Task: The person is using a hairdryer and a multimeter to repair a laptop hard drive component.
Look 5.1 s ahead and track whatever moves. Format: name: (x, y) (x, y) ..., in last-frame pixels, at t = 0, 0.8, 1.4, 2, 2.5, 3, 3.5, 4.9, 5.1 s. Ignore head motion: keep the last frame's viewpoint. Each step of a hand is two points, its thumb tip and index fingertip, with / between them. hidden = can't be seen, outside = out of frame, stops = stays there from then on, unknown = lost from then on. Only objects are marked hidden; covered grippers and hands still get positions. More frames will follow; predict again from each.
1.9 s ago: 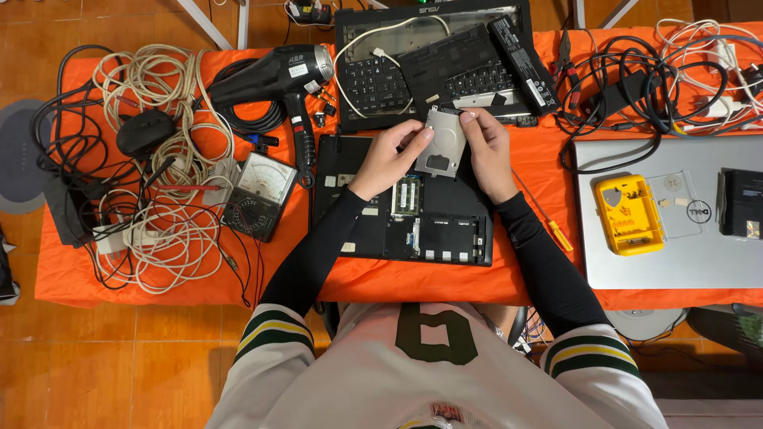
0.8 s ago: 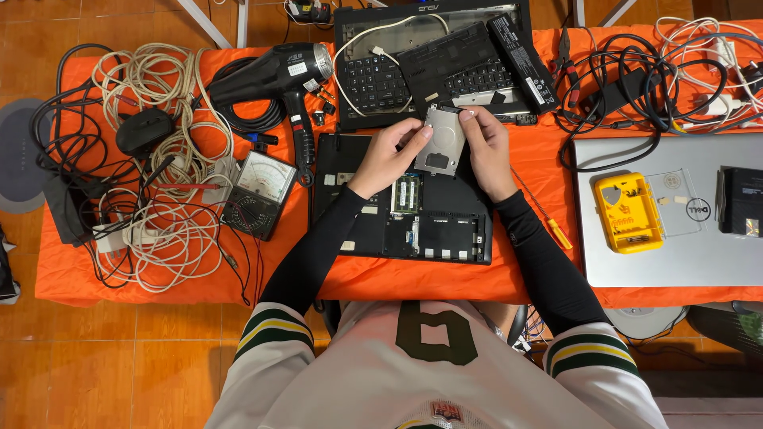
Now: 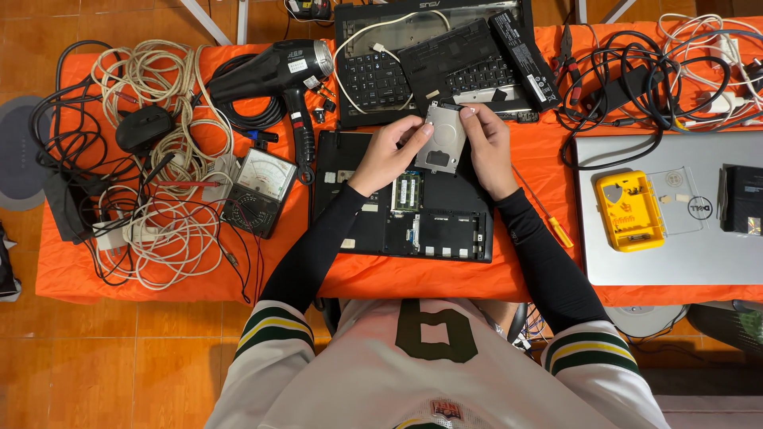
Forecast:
silver hard drive in metal caddy: (441, 139) (431, 111) (417, 136) (418, 137) (414, 133) (426, 133) (421, 145) (427, 125) (427, 125)
left hand: (430, 130)/(431, 133) (415, 118)/(419, 115) (396, 145)/(433, 128) (405, 144)/(431, 131) (406, 135)/(428, 121) (408, 119)/(441, 135) (406, 117)/(444, 131) (420, 121)/(431, 119) (420, 121)/(431, 119)
right hand: (466, 112)/(455, 113) (448, 129)/(444, 125) (427, 160)/(417, 158) (431, 155)/(416, 154) (444, 140)/(435, 142) (458, 118)/(439, 122) (453, 123)/(443, 133) (466, 116)/(452, 118) (466, 115)/(451, 117)

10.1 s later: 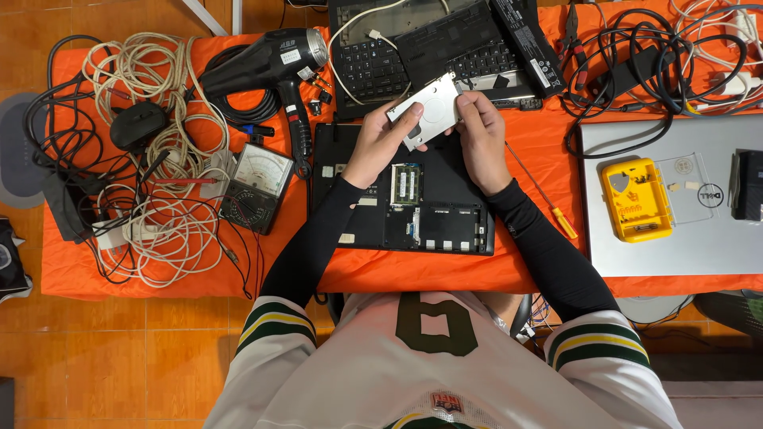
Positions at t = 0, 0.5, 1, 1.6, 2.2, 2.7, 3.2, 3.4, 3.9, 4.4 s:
silver hard drive in metal caddy: (426, 111) (425, 111) (427, 112) (424, 146) (431, 143) (434, 145) (427, 136) (426, 136) (422, 137) (328, 92)
small black drive connector: hidden hidden hidden hidden hidden (497, 82) (485, 80) (483, 79) (482, 80) (473, 82)
left hand: (416, 107)/(430, 105) (417, 106)/(430, 105) (418, 108)/(431, 105) (411, 112)/(446, 142) (417, 111)/(451, 143) (419, 116)/(453, 144) (411, 107)/(448, 127) (412, 108)/(448, 131) (397, 112)/(442, 123) (294, 76)/(344, 71)
right hand: (466, 100)/(452, 103) (465, 99)/(451, 103) (465, 100)/(451, 105) (450, 119)/(447, 126) (459, 111)/(452, 119) (505, 83)/(491, 92) (490, 85)/(472, 76) (490, 85)/(473, 75) (485, 90)/(481, 70) (477, 92)/(470, 74)

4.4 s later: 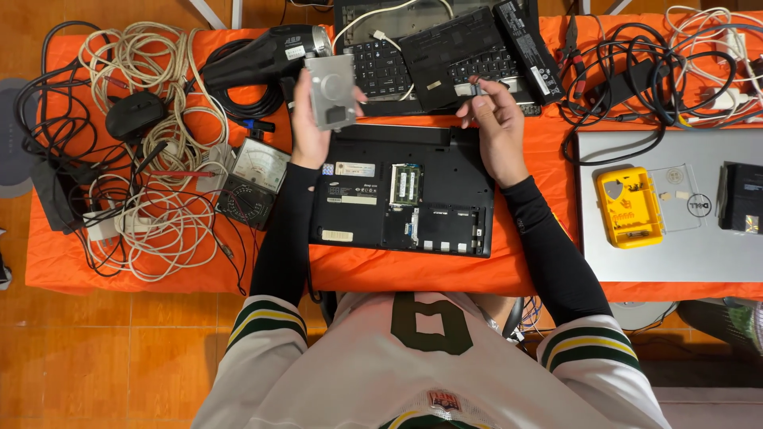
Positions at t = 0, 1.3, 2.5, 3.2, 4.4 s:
silver hard drive in metal caddy: (333, 92) (365, 110) stops
small black drive connector: (476, 88) (451, 108) (445, 113) stops
black laptop with open underside: (402, 191) (419, 189) stops
left hand: (300, 75)/(349, 72) (333, 90)/(380, 89) stops
right hand: (479, 98)/(473, 81) (454, 119)/(452, 105) (448, 128)/(444, 111) stops

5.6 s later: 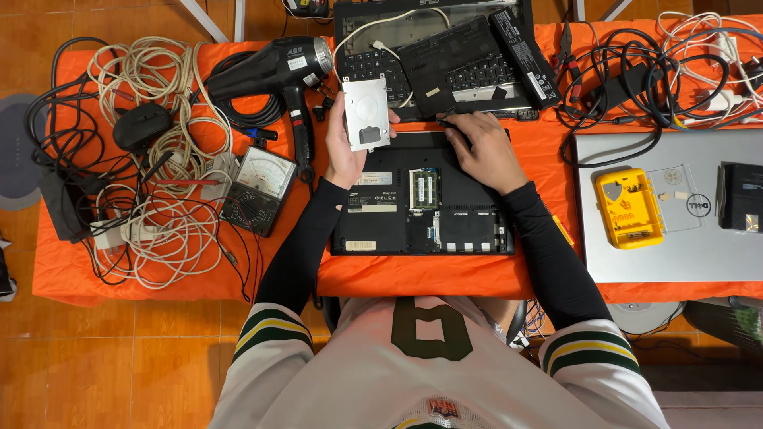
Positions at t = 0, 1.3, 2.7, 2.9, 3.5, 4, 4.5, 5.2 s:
silver hard drive in metal caddy: (366, 113) (367, 112) (367, 107) (366, 109) (408, 138) (415, 136) (417, 125) (427, 118)
small black drive connector: (444, 118) (443, 118) (482, 92) (499, 72) stops
left hand: (336, 95)/(382, 92) (336, 95)/(378, 90) (336, 94)/(384, 96) (334, 94)/(382, 91) (378, 117)/(429, 115) (384, 118)/(430, 114) (390, 125)/(406, 121) (406, 135)/(409, 121)
right hand: (449, 134)/(445, 117) (448, 133)/(443, 117) (478, 105)/(478, 89) (498, 84)/(503, 70) (421, 179)/(445, 95) (416, 185)/(451, 95) (435, 148)/(433, 129) (428, 157)/(456, 97)

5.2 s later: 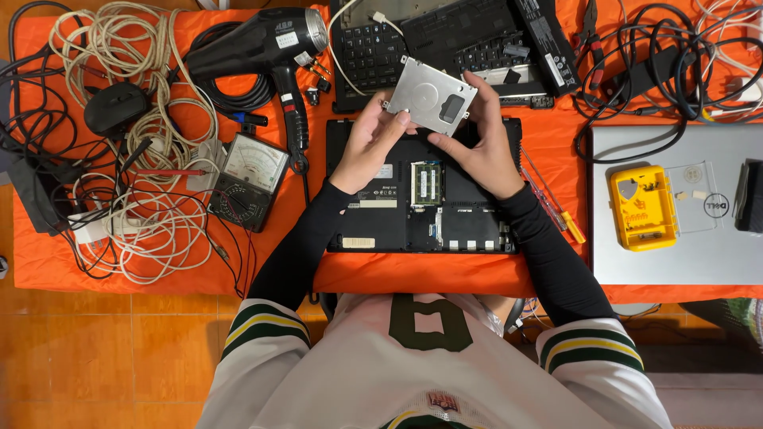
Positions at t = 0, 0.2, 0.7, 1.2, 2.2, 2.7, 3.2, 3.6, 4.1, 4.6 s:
silver hard drive in metal caddy: (432, 97) (434, 97) (421, 126) (419, 116) (420, 115) (423, 113) (427, 109) (427, 108) (425, 110) (424, 103)
left hand: (406, 117)/(410, 98) (409, 120)/(412, 100) (408, 163)/(413, 92) (403, 118)/(403, 111) (386, 102)/(407, 101) (389, 104)/(411, 104) (403, 122)/(403, 86) (408, 129)/(403, 85) (408, 130)/(402, 84) (404, 123)/(389, 73)
right hand: (431, 141)/(466, 73) (432, 140)/(468, 77) (431, 163)/(445, 113) (448, 128)/(448, 139) (441, 138)/(443, 140) (444, 134)/(443, 137) (452, 128)/(448, 129) (454, 126)/(447, 126) (450, 131)/(448, 132) (445, 133)/(444, 125)

